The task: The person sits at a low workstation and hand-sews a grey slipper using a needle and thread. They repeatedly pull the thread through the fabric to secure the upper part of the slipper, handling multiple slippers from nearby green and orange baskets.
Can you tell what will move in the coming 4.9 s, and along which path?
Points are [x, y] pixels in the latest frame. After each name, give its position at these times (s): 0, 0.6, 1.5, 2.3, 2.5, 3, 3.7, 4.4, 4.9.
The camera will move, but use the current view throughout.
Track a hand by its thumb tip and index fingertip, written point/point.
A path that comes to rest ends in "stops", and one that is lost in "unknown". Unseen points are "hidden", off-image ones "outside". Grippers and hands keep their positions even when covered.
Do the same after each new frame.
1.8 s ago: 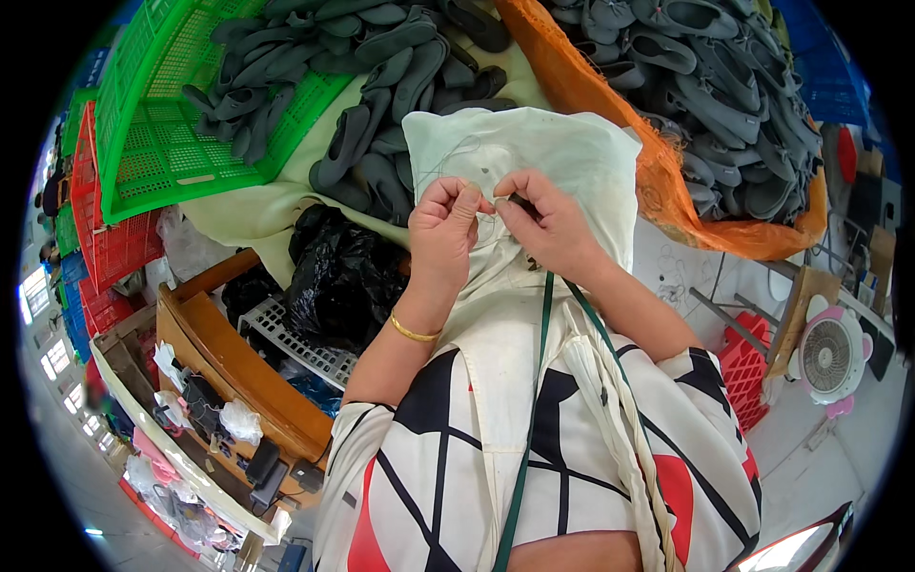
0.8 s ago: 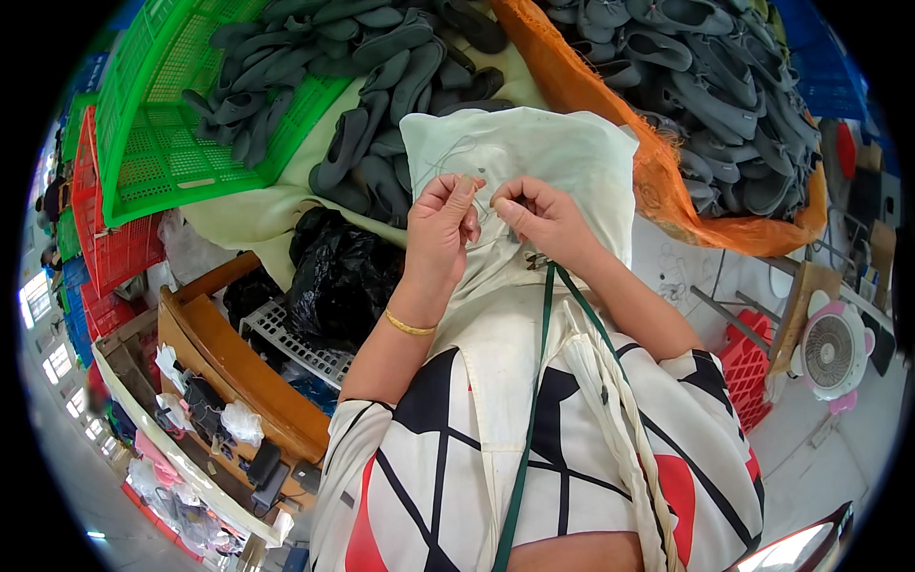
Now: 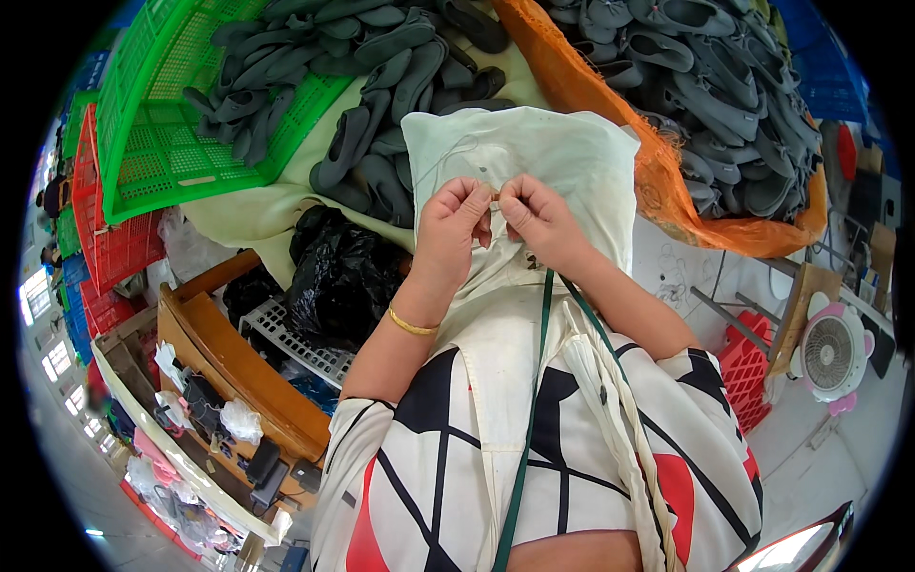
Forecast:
needle with grey thread: [496, 196] [493, 200] [545, 183] [352, 224] [347, 307] [399, 241] [335, 150] [553, 126] [637, 109]
left hand: [483, 187]/[489, 195] [475, 188]/[477, 187] [467, 181]/[466, 175] [314, 277]/[311, 281] [241, 334]/[243, 337] [304, 248]/[307, 254] [228, 282]/[237, 289] [357, 221]/[362, 228] [409, 154]/[415, 165]
right hand: [500, 203]/[503, 209] [501, 211]/[504, 212] [640, 204]/[636, 198] [383, 161]/[389, 166] [369, 172]/[379, 176] [413, 154]/[405, 145] outside [809, 77]/[808, 71] [864, 157]/[863, 159]

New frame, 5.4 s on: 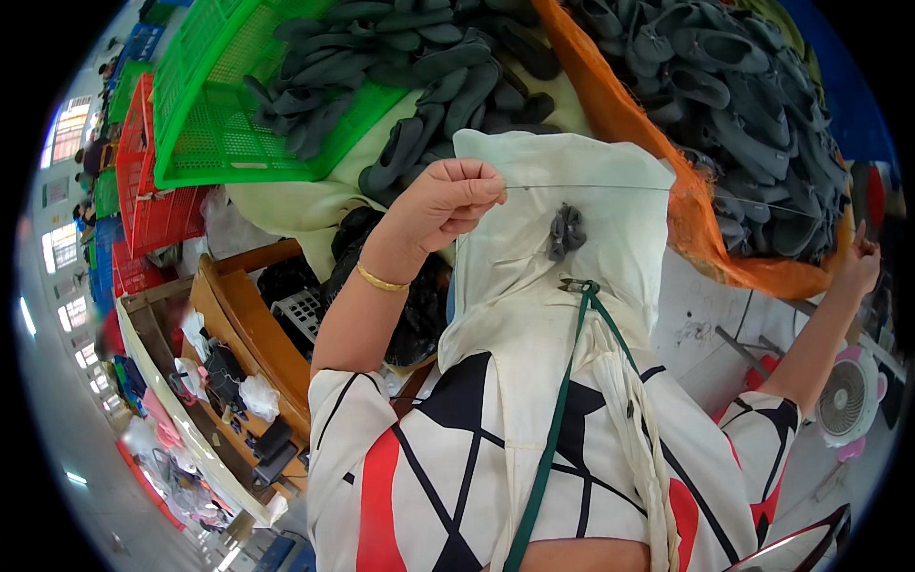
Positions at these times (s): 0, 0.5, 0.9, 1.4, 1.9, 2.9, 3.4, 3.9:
needle with grey thread: [679, 192] [660, 223] [627, 227] [557, 233] [554, 230] [546, 214] [566, 207] [535, 198]
thread snips on green strap: [578, 286] [578, 286] [578, 286] [578, 286] [578, 286] [578, 286] [589, 284] [544, 226]
left hand: [495, 181]/[497, 189] [492, 204]/[489, 211] [523, 211]/[520, 217] [546, 227]/[545, 237] [535, 223]/[538, 230] [529, 213]/[532, 218] [515, 203]/[521, 207] [513, 202]/[518, 206]
right hand: [875, 250]/[871, 247] [863, 286]/[859, 278] [713, 255]/[712, 245] [567, 244]/[565, 233] [563, 199]/[566, 204] [568, 226]/[580, 217] [586, 274]/[578, 271] [545, 238]/[542, 242]

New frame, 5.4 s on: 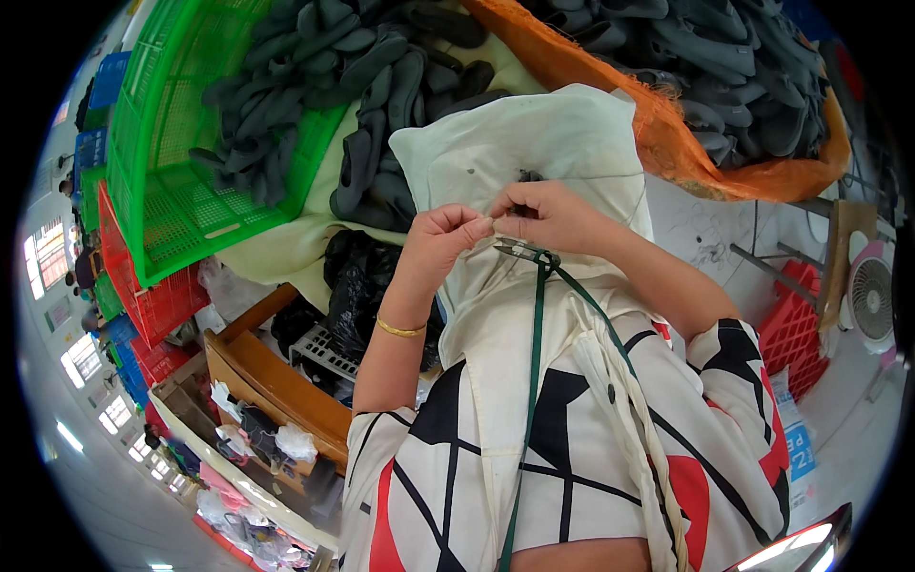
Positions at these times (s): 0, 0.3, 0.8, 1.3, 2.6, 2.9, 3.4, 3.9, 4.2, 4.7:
needle with grey thread: [490, 219] [488, 209] [486, 206] [505, 218] [475, 211] [486, 197] [539, 163] [626, 146] [658, 123] [574, 112]
left hand: [483, 223]/[487, 226] [466, 210]/[467, 204] [463, 199]/[472, 215] [491, 217]/[498, 232] [417, 208]/[397, 209] [295, 230]/[286, 233] [289, 233]/[279, 233] [375, 159]/[360, 143] [532, 195]/[530, 187] [481, 225]/[481, 207]
right hand: [503, 229]/[498, 213] [504, 215]/[508, 217] [505, 215]/[506, 212] [509, 207]/[514, 212] [537, 218]/[544, 223] [676, 198]/[678, 203] [766, 159]/[766, 159] [829, 153]/[823, 147] [777, 106]/[761, 94] unknown

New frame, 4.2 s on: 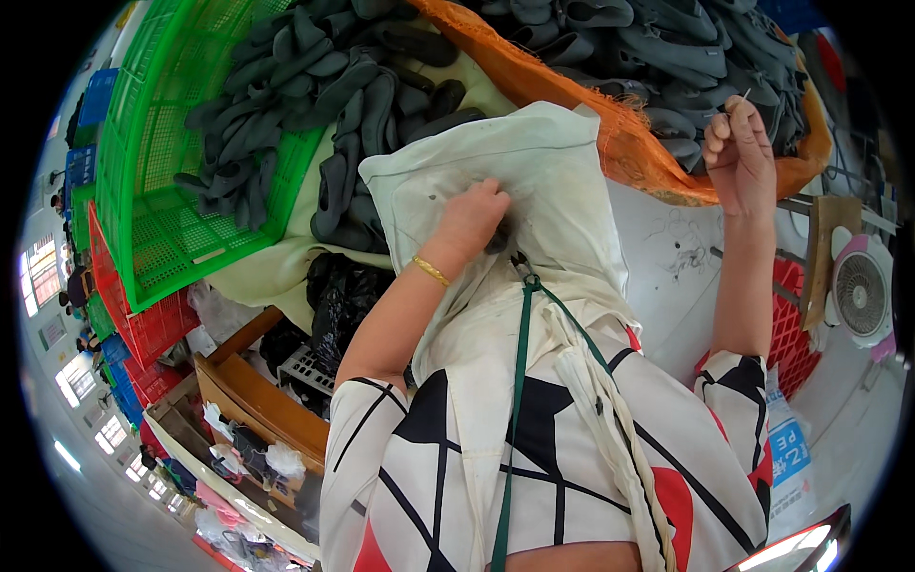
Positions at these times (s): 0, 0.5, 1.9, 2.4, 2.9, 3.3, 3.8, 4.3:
needle with grey thread: [615, 140] [475, 163] [451, 201] [461, 204] [463, 195] [471, 193] [473, 192] [467, 199]
grey fabric bow: hidden [445, 242] [445, 236] [441, 238] [468, 276] [478, 287] [481, 292] [492, 301]
left hand: [497, 216]/[495, 208] [444, 249]/[445, 231] [439, 253]/[445, 247] [441, 256]/[439, 247] [460, 281]/[454, 270] [462, 291]/[457, 278] [464, 294]/[460, 281] [474, 307]/[472, 292]
right hand: [742, 113]/[725, 102] [850, 445]/[822, 427] [536, 356]/[500, 341] [563, 323]/[531, 308] [483, 269]/[464, 266] [501, 276]/[488, 272] [510, 279]/[496, 277] [502, 287]/[486, 288]

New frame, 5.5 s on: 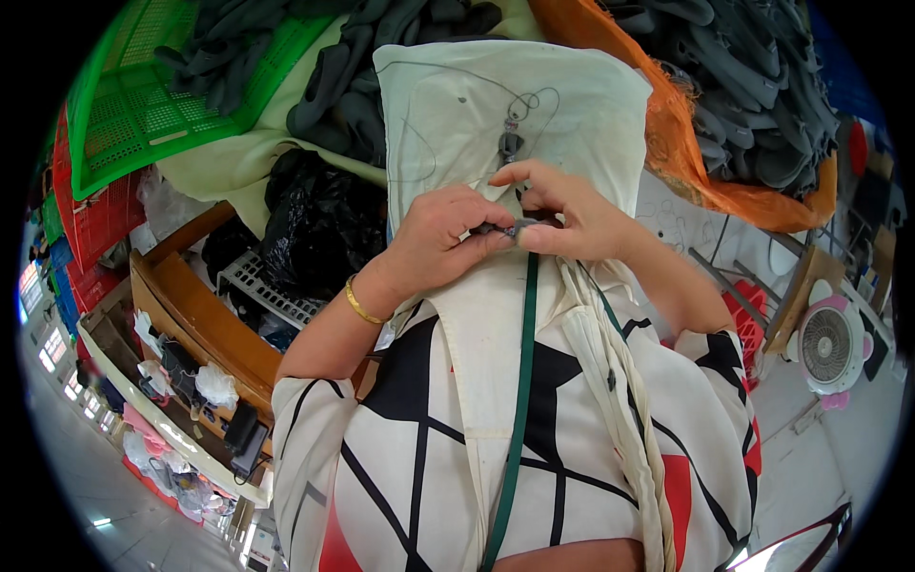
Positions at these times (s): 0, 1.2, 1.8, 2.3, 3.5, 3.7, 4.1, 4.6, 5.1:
needle with grey thread: [520, 109] [620, 174] [594, 156] [526, 148] [462, 108] [515, 63] [591, 117] [536, 133] [562, 122]
grey fabric bow: [518, 229] [474, 188] [503, 188] [505, 158] [461, 90] [495, 72] [446, 171] stops
grey slipper: [323, 86] [323, 86] [323, 86] [323, 86] [363, 69] [415, 99] [452, 144] [448, 150] [448, 151]
left hand: [504, 241]/[504, 225] [453, 195]/[460, 182] [492, 202]/[491, 189] [423, 132]/[422, 124] [314, 65]/[335, 52] [408, 104]/[434, 94] [444, 155]/[463, 147] [447, 149]/[452, 146] [449, 149]/[448, 148]
right hand: [522, 229]/[500, 185] [831, 198]/[828, 193] [652, 169]/[651, 151] [526, 159]/[531, 149] [480, 105]/[482, 79] [510, 87]/[518, 61] [514, 114]/[508, 106] [500, 161]/[496, 159] [492, 162]/[488, 155]

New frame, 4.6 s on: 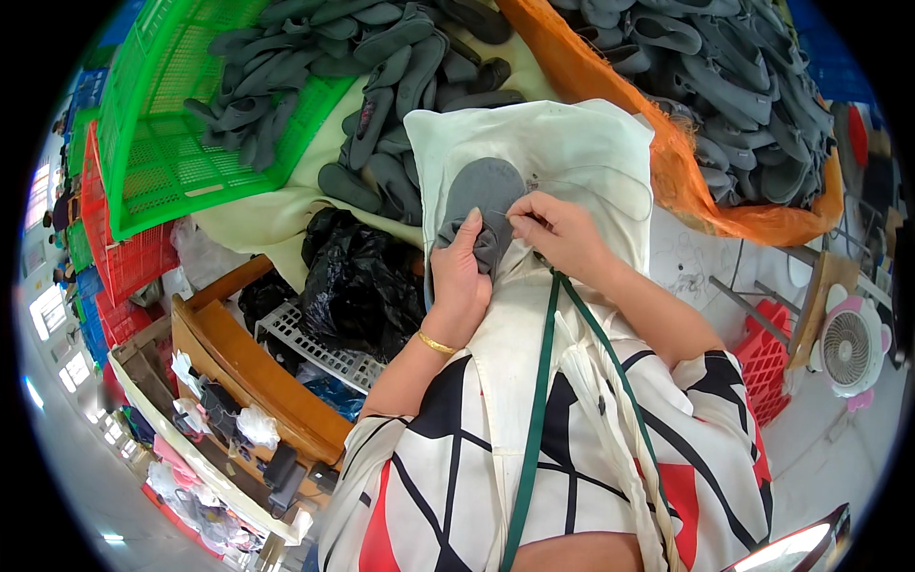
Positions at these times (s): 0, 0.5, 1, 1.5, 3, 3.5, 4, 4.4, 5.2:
needle with grey thread: [550, 193] [573, 180] [588, 183] [588, 181] [679, 180] [606, 218] [619, 210] [628, 210] [613, 214]
grey fabric bow: [479, 233] [479, 234] [482, 238] [481, 237] [495, 235] [516, 179] [535, 229] [540, 227] [546, 233]
grey slipper: [475, 214] [474, 214] [478, 216] [478, 215] [492, 216] [493, 157] [547, 197] [541, 199] [537, 195]
left hand: [474, 213]/[478, 209] [475, 213]/[474, 210] [479, 217]/[475, 211] [475, 214]/[477, 214] [489, 213]/[496, 218] [533, 179]/[518, 190] [549, 231]/[542, 217] [546, 246]/[543, 221] [534, 228]/[537, 235]
right hand: [520, 221]/[517, 219] [514, 222]/[510, 216] [514, 226]/[512, 223] [512, 222]/[509, 215] [851, 132]/[850, 122] [617, 229]/[621, 231] [650, 205]/[661, 205] [668, 206]/[677, 207] [564, 247]/[562, 238]

